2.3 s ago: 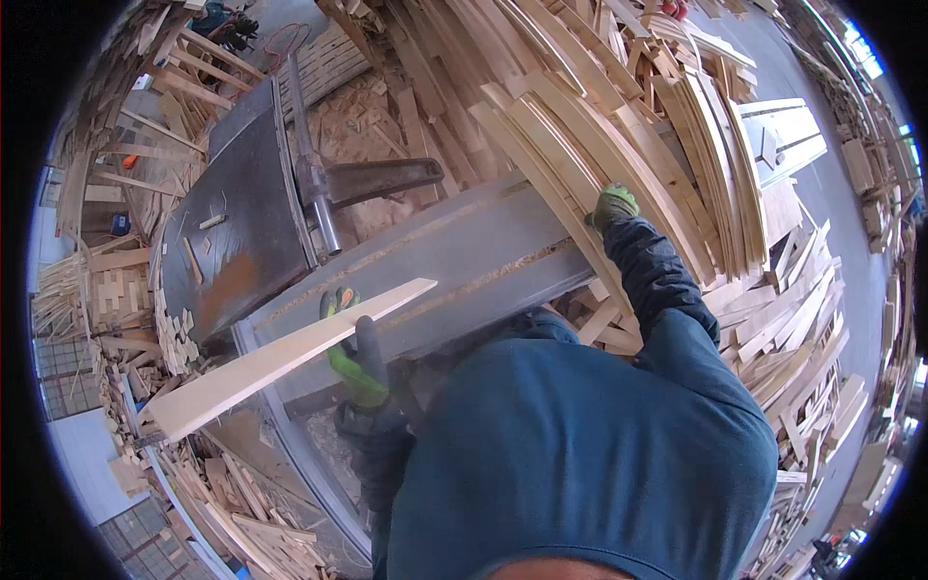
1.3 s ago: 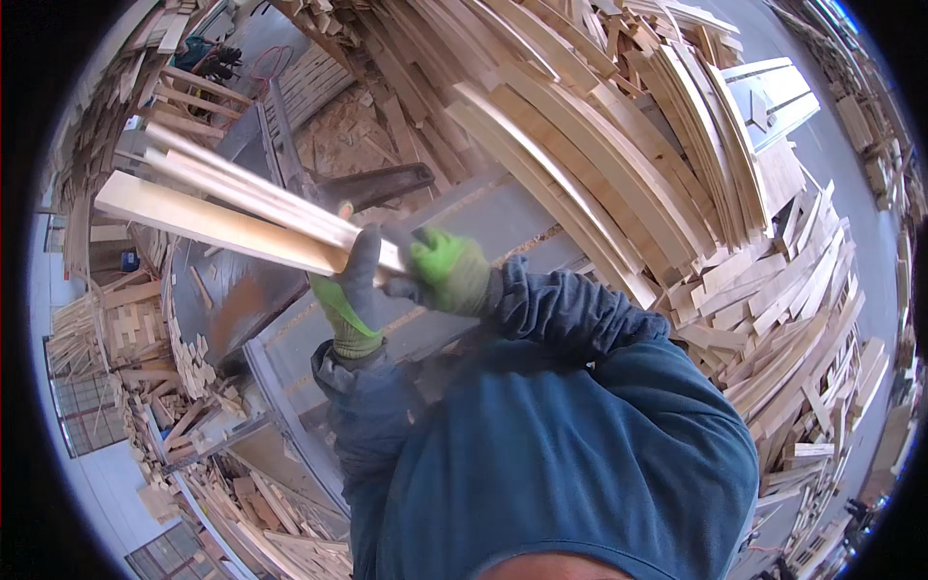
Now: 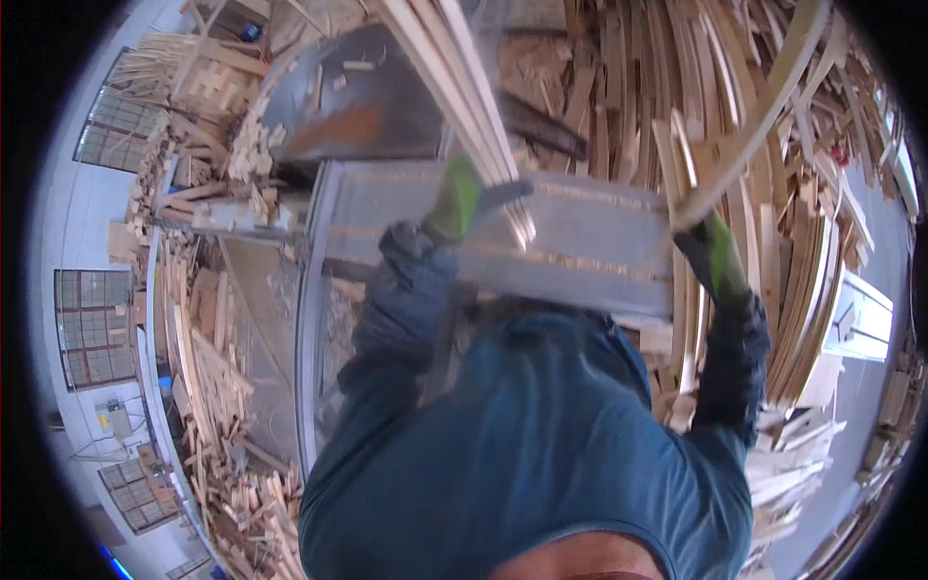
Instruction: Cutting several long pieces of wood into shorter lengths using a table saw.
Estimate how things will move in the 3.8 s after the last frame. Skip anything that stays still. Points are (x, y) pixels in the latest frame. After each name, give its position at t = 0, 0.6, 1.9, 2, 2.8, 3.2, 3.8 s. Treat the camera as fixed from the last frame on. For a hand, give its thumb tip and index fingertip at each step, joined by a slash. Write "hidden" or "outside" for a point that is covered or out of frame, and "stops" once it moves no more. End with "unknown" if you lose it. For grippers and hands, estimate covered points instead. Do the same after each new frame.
bundle of light wooden slats: (461, 94) (456, 127) (491, 132) (491, 132) (485, 93) (524, 60) (435, 171)
left hand: (530, 189)/(519, 155) (499, 199)/(487, 166) (521, 229)/(518, 180) (518, 228)/(518, 183) (511, 239)/(511, 205) (536, 238)/(537, 193) (426, 299)/(402, 298)
right hand: (683, 238)/(689, 200) (515, 207)/(514, 182) (395, 139)/(409, 89) (399, 143)/(411, 92) (400, 165)/(415, 114) (417, 122)/(433, 80) (411, 199)/(419, 188)

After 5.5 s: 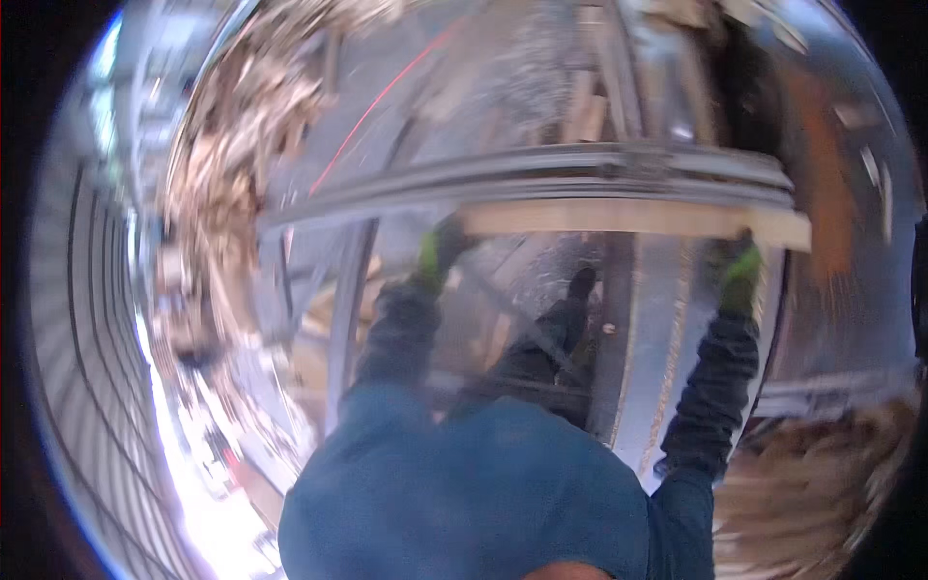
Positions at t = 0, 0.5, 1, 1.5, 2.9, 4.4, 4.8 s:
bundle of light wooden slats: (631, 219) (591, 217) (576, 221) (590, 221) (583, 219) outside hidden
left hand: (442, 229)/(454, 223) (478, 242)/(461, 226) (450, 237)/(446, 224) (522, 257)/(518, 235) (456, 231)/(465, 223) unknown
right hand: (734, 223)/(716, 225) (749, 211)/(731, 236) (743, 215)/(723, 241) (753, 215)/(737, 238) (734, 219)/(712, 238) outside unknown

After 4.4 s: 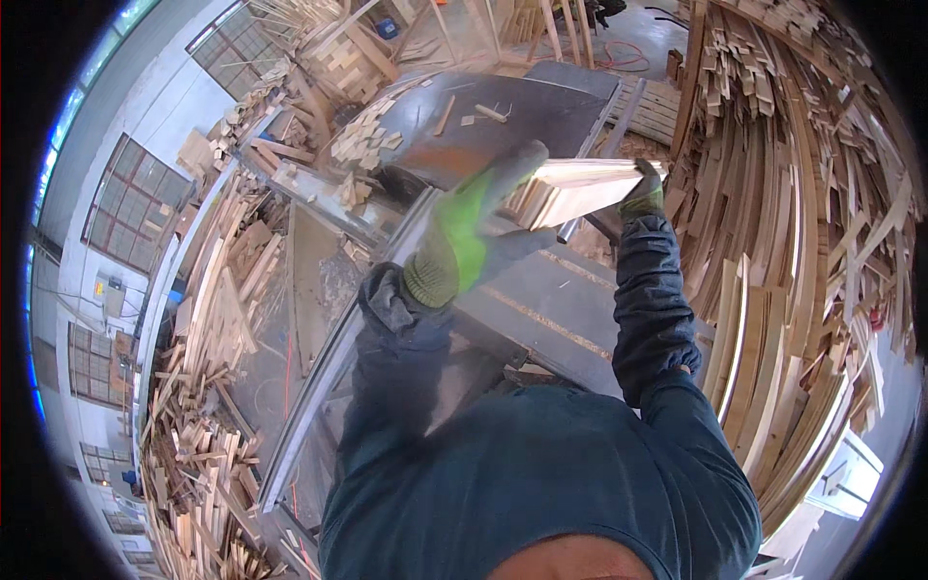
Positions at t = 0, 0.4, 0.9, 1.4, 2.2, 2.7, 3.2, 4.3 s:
bundle of light wooden slats: (583, 186) (599, 195) (574, 200) (511, 218) (350, 273) (377, 262) (419, 283) (420, 286)
left hand: (549, 238)/(539, 151) (511, 274)/(497, 192) (465, 277)/(462, 213) (423, 302)/(409, 275) (310, 335)/(312, 333) (336, 323)/(340, 321) (355, 342)/(360, 340) (379, 352)/(387, 354)
right hand: (644, 155)/(633, 155) (693, 149)/(685, 146) (682, 148)/(676, 147) (567, 166)/(585, 166) (364, 247)/(389, 239) (391, 235)/(414, 230) (454, 219)/(461, 225) (433, 237)/(447, 248)

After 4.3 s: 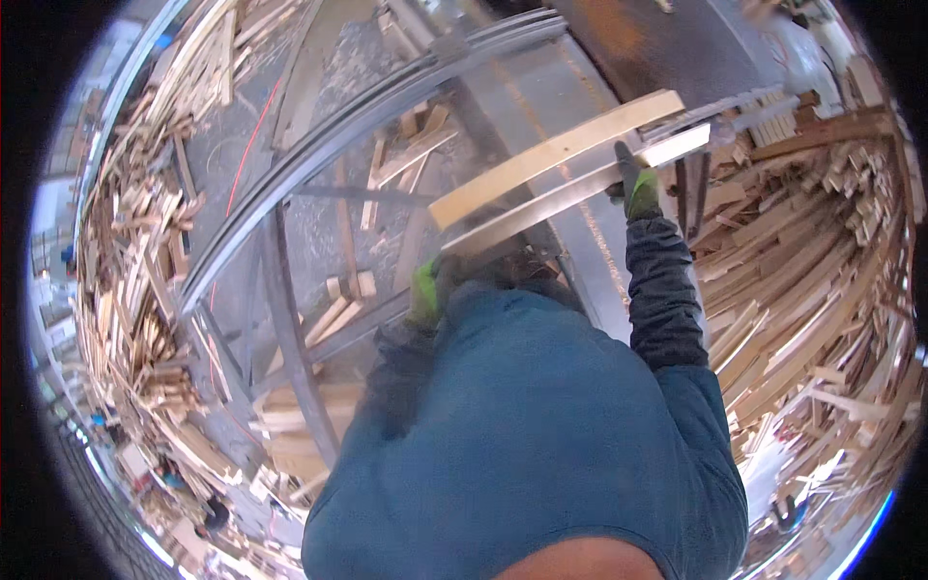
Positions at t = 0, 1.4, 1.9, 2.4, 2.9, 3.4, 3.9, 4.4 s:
bundle of light wooden slats: (566, 196) (753, 160) (741, 189) (755, 191) (807, 184) (749, 177) (517, 86) (471, 51)
left hand: (456, 260)/(461, 260) (694, 224)/(714, 152) (686, 238)/(704, 212) (689, 241)/(705, 210) (703, 269)/(724, 212) (634, 300)/(642, 287) (373, 169)/(381, 156) (355, 120)/(365, 121)
right hand: (620, 141)/(619, 161) (765, 140)/(800, 130) (735, 201)/(748, 185) (729, 211)/(753, 186) (753, 216)/(762, 199) (757, 217)/(724, 179) (548, 64)/(539, 72) (495, 30)/(488, 43)

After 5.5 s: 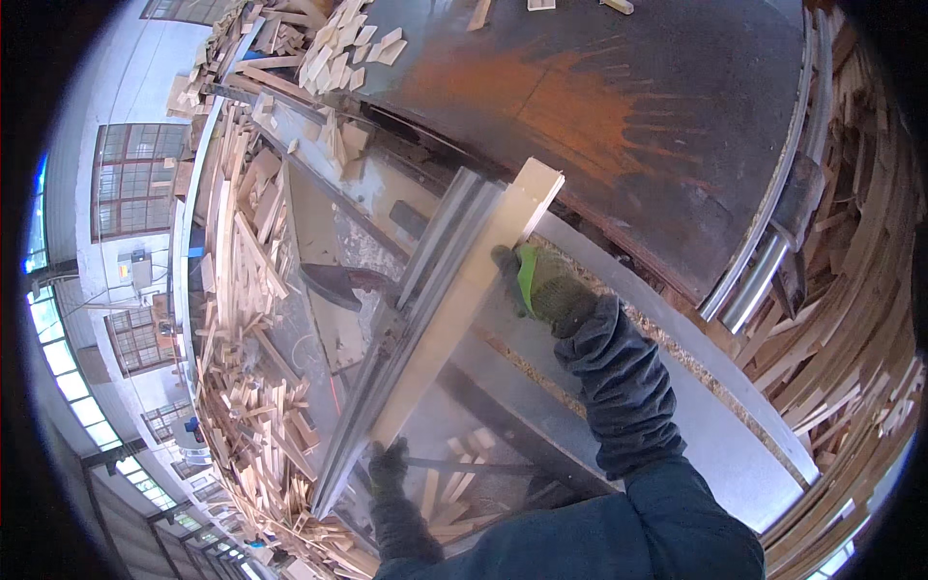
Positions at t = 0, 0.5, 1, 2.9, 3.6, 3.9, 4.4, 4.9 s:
bundle of light wooden slats: (464, 297) (465, 315) (463, 319) (432, 293) (438, 290) (437, 291) (432, 286) (421, 279)
grey sliding saw table with fence: (602, 362) (603, 381) (599, 385) (568, 383) (574, 378) (571, 380) (567, 377) (563, 375)
left hand: (378, 439)/(396, 432) (375, 457)/(387, 448) (372, 460)/(386, 450) (343, 442)/(356, 433) (344, 440)/(362, 432) (346, 437)/(361, 428) (342, 435)/(351, 426) (335, 434)/(346, 426)
right hand: (498, 250)/(520, 281) (499, 278)/(517, 298) (497, 284)/(512, 301) (449, 258)/(470, 271) (454, 256)/(469, 263) (468, 266)/(472, 269) (446, 247)/(463, 258) (442, 250)/(458, 249)

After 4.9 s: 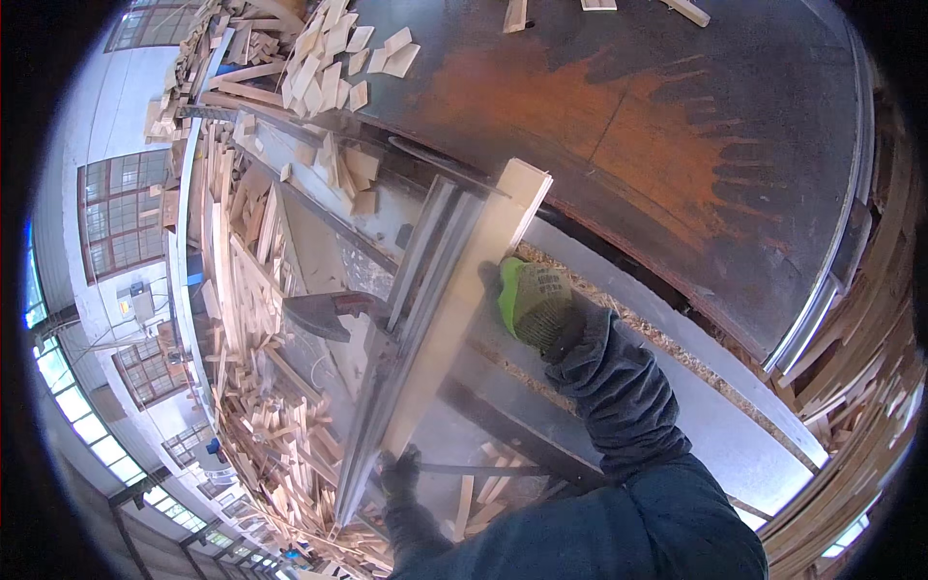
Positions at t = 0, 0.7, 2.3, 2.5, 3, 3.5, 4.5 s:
bundle of light wooden slats: (461, 297) (439, 344) outside outside hidden hidden hidden
grey sliding saw table with fence: (602, 370) (606, 365) (674, 306) stops
left hand: (389, 449)/(398, 439) (340, 442)/(335, 432) outside outside outside outside outside/(779, 577)
right hand: (494, 279)/(507, 276) (481, 275)/(504, 283) outside outside outside outside (816, 577)/(814, 578)

